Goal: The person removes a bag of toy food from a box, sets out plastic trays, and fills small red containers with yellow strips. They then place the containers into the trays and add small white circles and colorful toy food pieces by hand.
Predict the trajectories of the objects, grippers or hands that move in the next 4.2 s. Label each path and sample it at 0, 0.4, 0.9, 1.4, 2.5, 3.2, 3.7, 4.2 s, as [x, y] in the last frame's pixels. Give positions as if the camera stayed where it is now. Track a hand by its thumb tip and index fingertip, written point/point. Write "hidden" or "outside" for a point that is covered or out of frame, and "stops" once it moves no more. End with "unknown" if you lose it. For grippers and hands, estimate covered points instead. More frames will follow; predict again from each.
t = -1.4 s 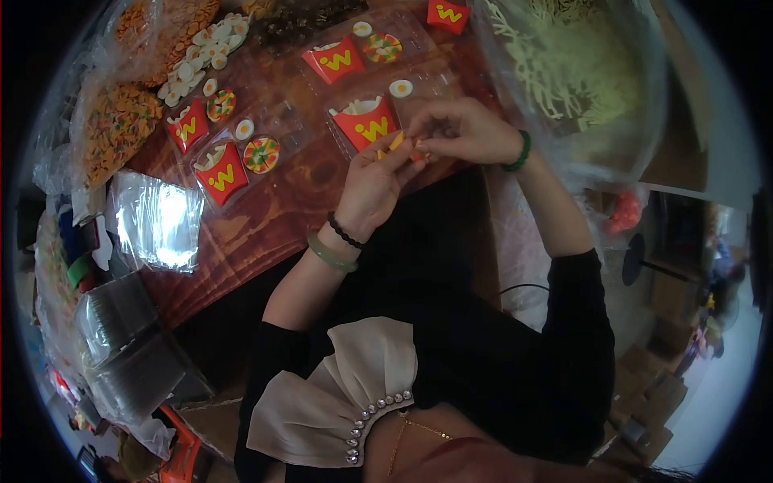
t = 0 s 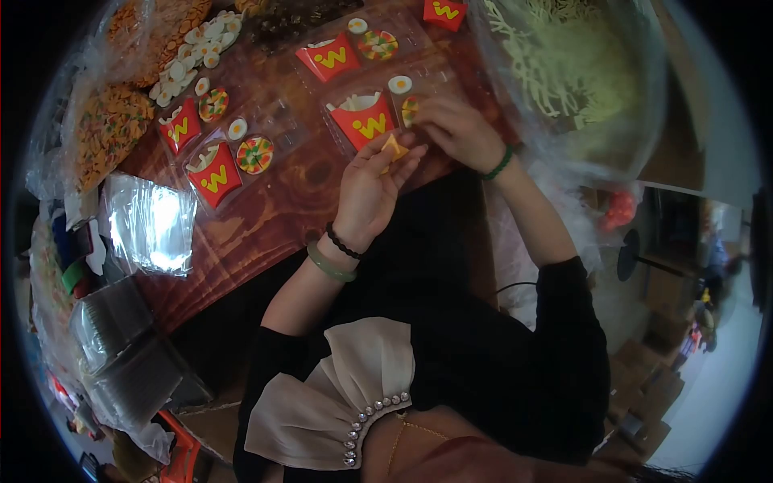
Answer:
toy pizza slice: [394, 147] [395, 148] [395, 149] [404, 150] [412, 148] [426, 114] hidden hidden
toy pizza slice: hidden hidden hidden hidden hidden hidden [412, 143] [425, 117]
left hand: [386, 144]/[400, 131] [386, 144]/[401, 132] [389, 145]/[399, 133] [397, 143]/[410, 129] [396, 139]/[410, 124] [403, 138]/[412, 127] [400, 124]/[430, 117] [414, 143]/[417, 129]
right hand: [425, 126]/[419, 117] [421, 123]/[419, 110] [424, 121]/[416, 114] [417, 144]/[416, 137] [427, 149]/[424, 144] [436, 118]/[435, 112] [429, 151]/[419, 138] [445, 111]/[439, 103]

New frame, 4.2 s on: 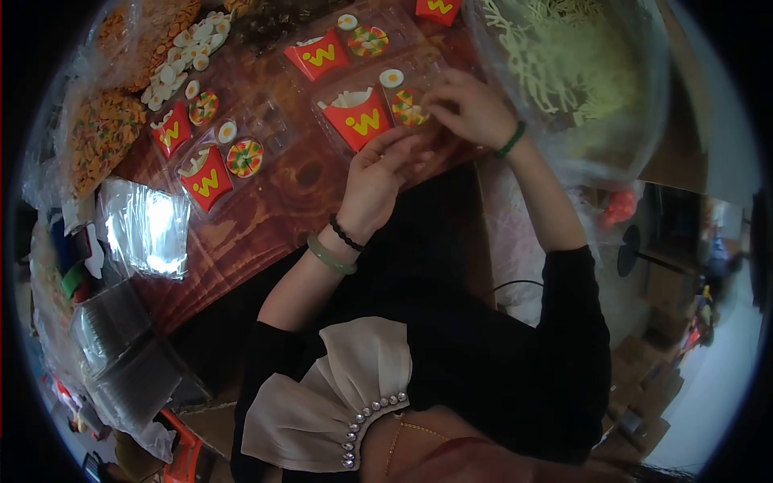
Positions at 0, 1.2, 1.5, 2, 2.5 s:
toy pizza slice: hidden hidden hidden outside [420, 98]
toy pizza slice: hidden hidden hidden [267, 47] [298, 81]
left hand: [405, 143]/[409, 128] [64, 116]/[61, 121] unknown
right hand: [438, 109]/[432, 101] [295, 97]/[294, 83] [246, 70]/[243, 59] [291, 2]/outside [425, 95]/[421, 87]

